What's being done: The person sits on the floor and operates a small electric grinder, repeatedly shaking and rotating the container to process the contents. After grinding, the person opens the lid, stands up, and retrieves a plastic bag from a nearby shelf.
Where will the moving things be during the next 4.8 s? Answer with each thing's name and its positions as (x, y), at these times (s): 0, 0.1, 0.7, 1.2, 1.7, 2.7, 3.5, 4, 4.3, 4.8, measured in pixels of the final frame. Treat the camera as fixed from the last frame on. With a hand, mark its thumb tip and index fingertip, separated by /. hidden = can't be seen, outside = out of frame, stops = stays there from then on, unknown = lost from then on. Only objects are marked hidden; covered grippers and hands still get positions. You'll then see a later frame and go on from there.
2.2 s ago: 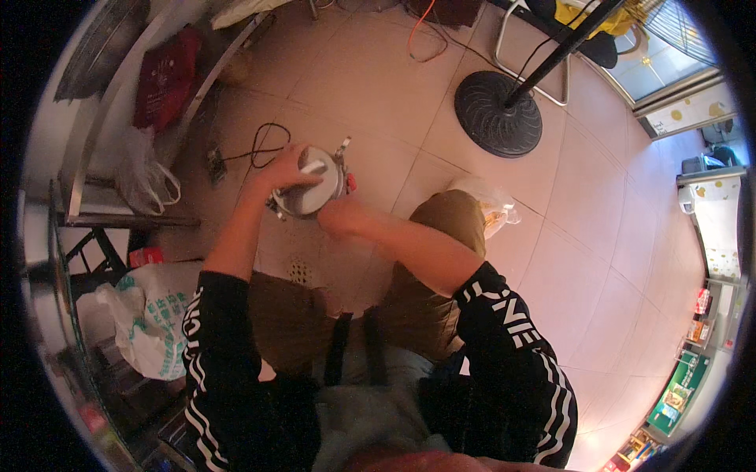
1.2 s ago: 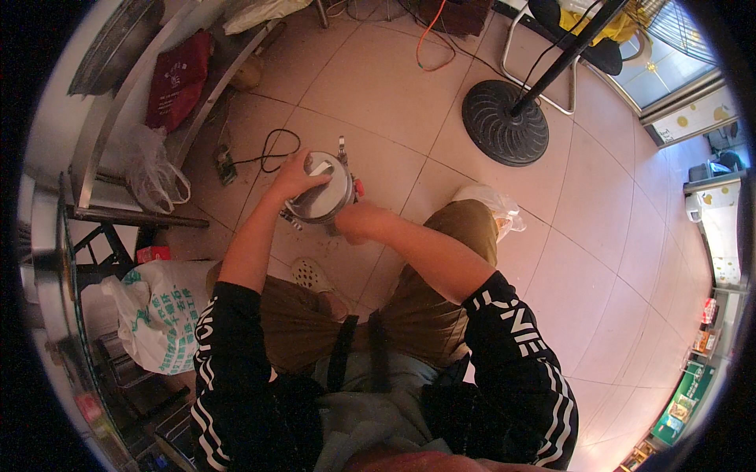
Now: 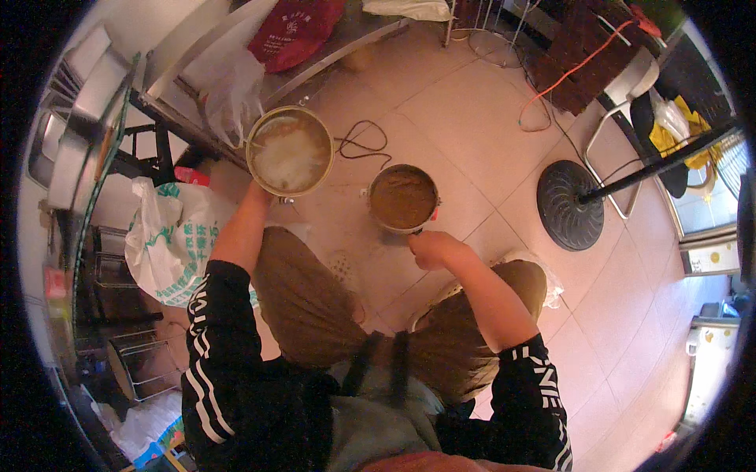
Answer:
round metal grinder lid: (289, 151) (289, 152) (322, 212) stops
small white plastic bag with yellowish contents: (540, 271) (540, 271) (540, 271) (540, 271) (540, 271) (514, 278) (503, 197) (497, 198) stops
left hand: (282, 134)/(297, 135) (278, 145)/(292, 146) (313, 237)/(320, 243) (319, 237)/(325, 243) (318, 220)/(324, 226) (244, 236)/(250, 234) (412, 299)/(424, 291) (414, 303)/(417, 301) (345, 288)/(347, 294) (256, 303)/(252, 308)
right hand: (425, 256)/(420, 251) (426, 257)/(421, 252) (428, 298)/(429, 284) (432, 304)/(431, 293) (478, 269)/(476, 251) (547, 255)/(552, 242) (535, 176)/(533, 173) (523, 188)/(525, 186) (500, 409)/(500, 414) (496, 450)/(493, 450)

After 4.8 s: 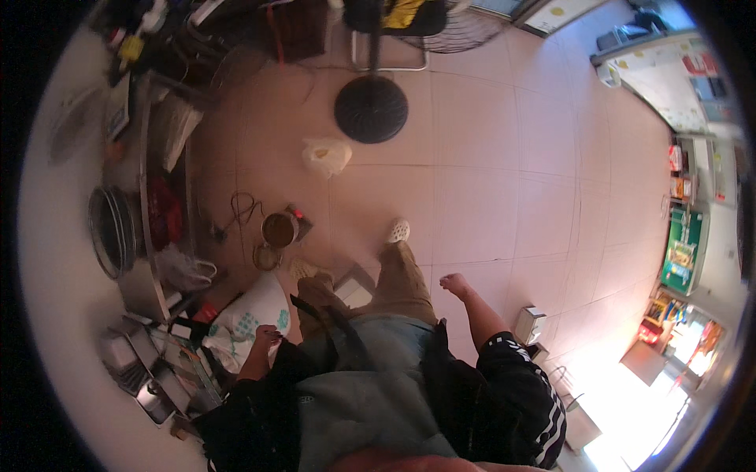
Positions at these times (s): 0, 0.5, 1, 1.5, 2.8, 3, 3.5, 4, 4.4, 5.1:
left hand: (276, 322)/(278, 325) (364, 190)/(362, 196) (533, 106)/(530, 105) (528, 1)/(524, 1) outside outside outside outside outside outside
right hand: (439, 286)/(441, 286) (482, 279)/(482, 280) (541, 228)/(539, 231) (594, 151)/(591, 151) outside outside outside outside outside outside

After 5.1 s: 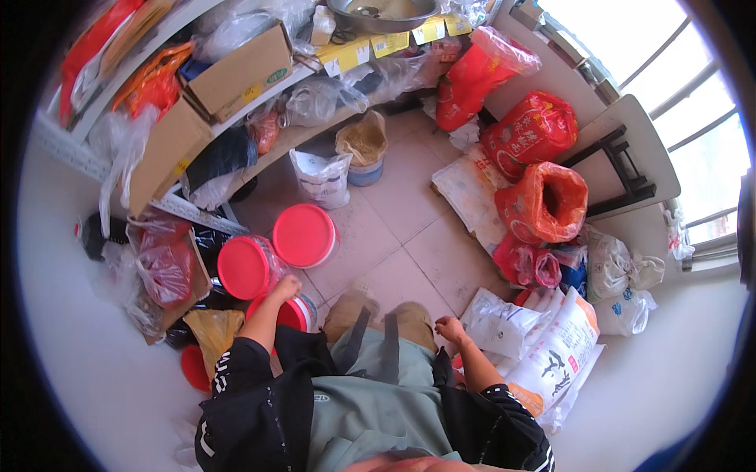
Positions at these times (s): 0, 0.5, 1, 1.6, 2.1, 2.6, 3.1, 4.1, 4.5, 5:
clear plastic bag with handles: hidden hidden hidden hidden hidden hidden (259, 104) (269, 113) (263, 131) (261, 165)
left hand: (300, 284)/(302, 288) (302, 217)/(304, 221) (307, 166)/(303, 162) (308, 103)/(312, 96) (317, 92)/(326, 80) (297, 84)/(299, 76) (263, 95)/(263, 86) (246, 110)/(252, 104) (234, 131)/(242, 123) (253, 162)/(256, 161)
right hand: (439, 325)/(438, 323) (436, 244)/(435, 244) (450, 208)/(447, 209) (433, 291)/(432, 293) (436, 289)/(434, 290) (434, 293)/(431, 293) (437, 292)/(434, 293) (451, 274)/(449, 276) (430, 228)/(428, 230) (382, 191)/(378, 198)

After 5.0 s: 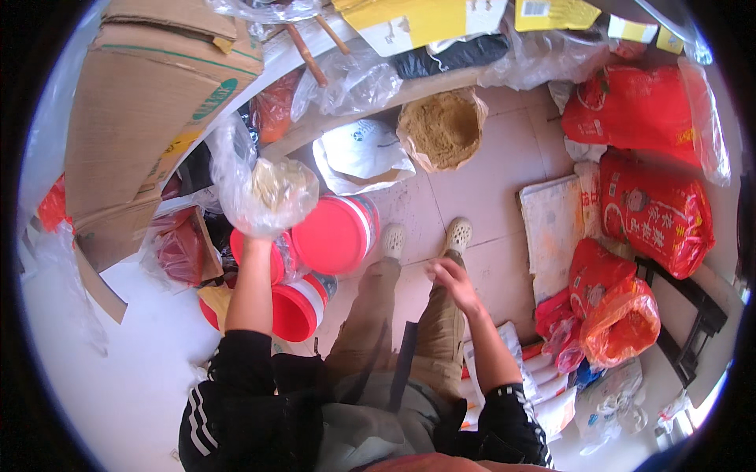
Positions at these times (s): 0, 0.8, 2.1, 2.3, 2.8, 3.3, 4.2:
clear plastic bag with handles: (262, 186) (295, 277) (352, 315) (342, 322) (375, 337) (461, 374) (461, 424)
left hand: (245, 191)/(258, 173) (253, 254)/(284, 245) (308, 325)/(319, 305) (322, 351)/(321, 324) (385, 362)/(376, 344) (463, 403)/(465, 386) (449, 436)/(438, 424)
right hand: (438, 268)/(431, 264) (372, 282)/(358, 264) (417, 296)/(408, 304) (412, 313)/(407, 316) (415, 372)/(415, 344) (467, 388)/(464, 367) (475, 416)/(469, 412)

